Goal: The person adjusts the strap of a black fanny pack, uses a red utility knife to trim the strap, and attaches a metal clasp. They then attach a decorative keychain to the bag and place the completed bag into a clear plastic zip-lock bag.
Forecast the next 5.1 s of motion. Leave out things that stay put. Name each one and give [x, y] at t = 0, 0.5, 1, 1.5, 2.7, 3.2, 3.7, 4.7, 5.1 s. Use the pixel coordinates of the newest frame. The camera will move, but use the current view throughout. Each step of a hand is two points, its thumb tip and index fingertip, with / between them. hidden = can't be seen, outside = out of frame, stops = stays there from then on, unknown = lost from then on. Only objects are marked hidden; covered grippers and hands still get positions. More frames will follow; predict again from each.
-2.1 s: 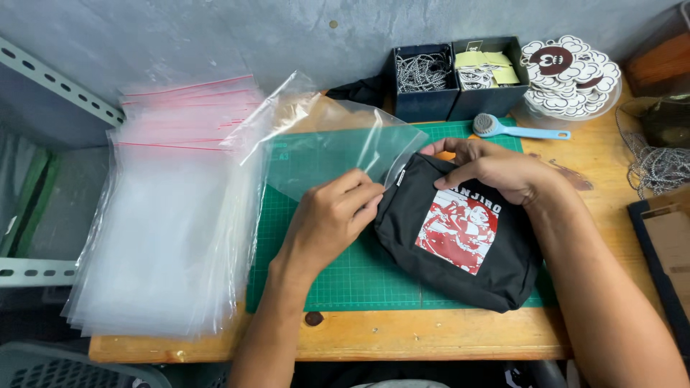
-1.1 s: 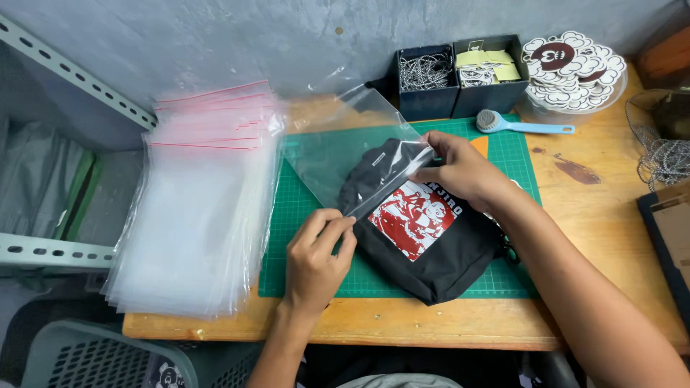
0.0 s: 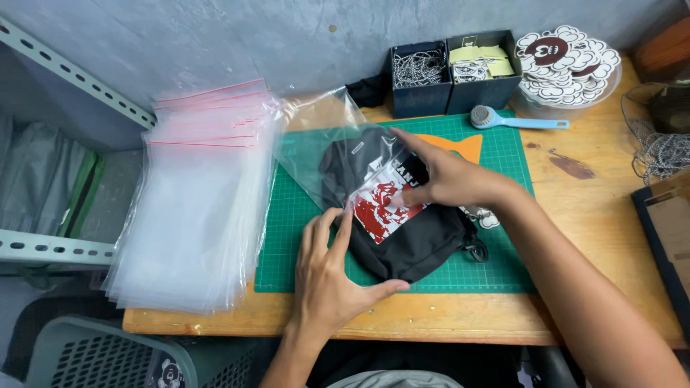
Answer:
black pouch with red Tanjiro print: [395, 207] [358, 193] [335, 166] [328, 152] stops
clear plastic zip-lock bag: [339, 151] [333, 151] [324, 141] [333, 154] [337, 154] [331, 150] [336, 151] [342, 159] [343, 158]
skull-and-crossbones tag: [478, 213] [451, 214] [439, 208] [428, 202] [432, 185] [377, 162] [378, 169] [379, 175] [383, 166]
left hand: [409, 283]/[351, 204] [368, 256]/[328, 212] [343, 221]/[324, 206] [344, 223]/[358, 219] [357, 219]/[374, 178] [355, 215]/[375, 183] [352, 212]/[372, 179] [355, 227]/[361, 218] [375, 229]/[376, 219]
right hand: [392, 204]/[393, 129] [416, 241]/[387, 146] [386, 213]/[375, 142] [398, 188]/[389, 138] [432, 165]/[430, 163] [386, 183]/[390, 153] [401, 177]/[395, 138] [420, 180]/[402, 156] [422, 172]/[419, 154]

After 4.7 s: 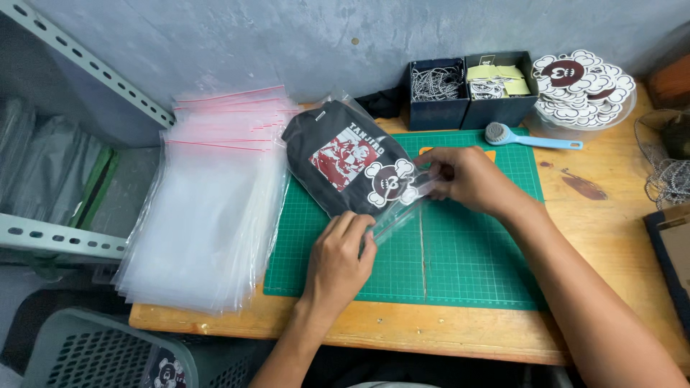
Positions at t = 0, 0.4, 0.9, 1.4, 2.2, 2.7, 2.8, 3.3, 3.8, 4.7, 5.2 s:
skull-and-crossbones tag: [392, 183] [397, 175] [407, 174] [415, 160] [411, 163] [412, 163] [412, 164] [414, 163] [414, 162] [414, 163] [411, 154]
left hand: [368, 233]/[375, 225] [387, 235]/[390, 226] [405, 233]/[408, 223] [418, 215]/[415, 210] [413, 215]/[411, 211] [413, 216]/[409, 213] [413, 217]/[410, 213] [413, 216]/[411, 213] [411, 216]/[410, 213] [413, 214]/[409, 212] [406, 199]/[401, 199]
right hand: [433, 191]/[416, 166] [435, 183]/[433, 165] [445, 169]/[439, 161] [512, 79]/[511, 68] [494, 49]/[512, 56] [523, 75]/[507, 67] [515, 75]/[504, 62] [509, 70]/[502, 62] [483, 87]/[482, 73] [504, 76]/[498, 73] [476, 153]/[470, 150]

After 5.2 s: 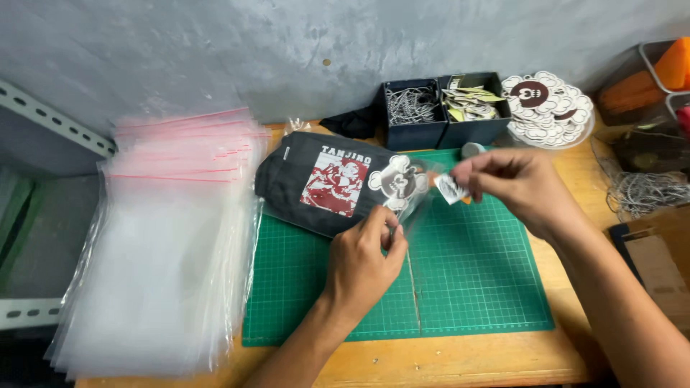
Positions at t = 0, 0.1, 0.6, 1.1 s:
black pouch with red Tanjiro print: [332, 184] [330, 183] [320, 185] [313, 184]
clear plastic zip-lock bag: [347, 186] [346, 185] [341, 184] [330, 185]
skull-and-crossbones tag: [399, 182] [397, 183] [380, 183] [370, 182]
small square logo sticker: [450, 189] [432, 217] [372, 208] [341, 206]
right hand: [463, 178]/[457, 175] [447, 211]/[438, 208] [392, 215]/[387, 228] [370, 220]/[371, 216]

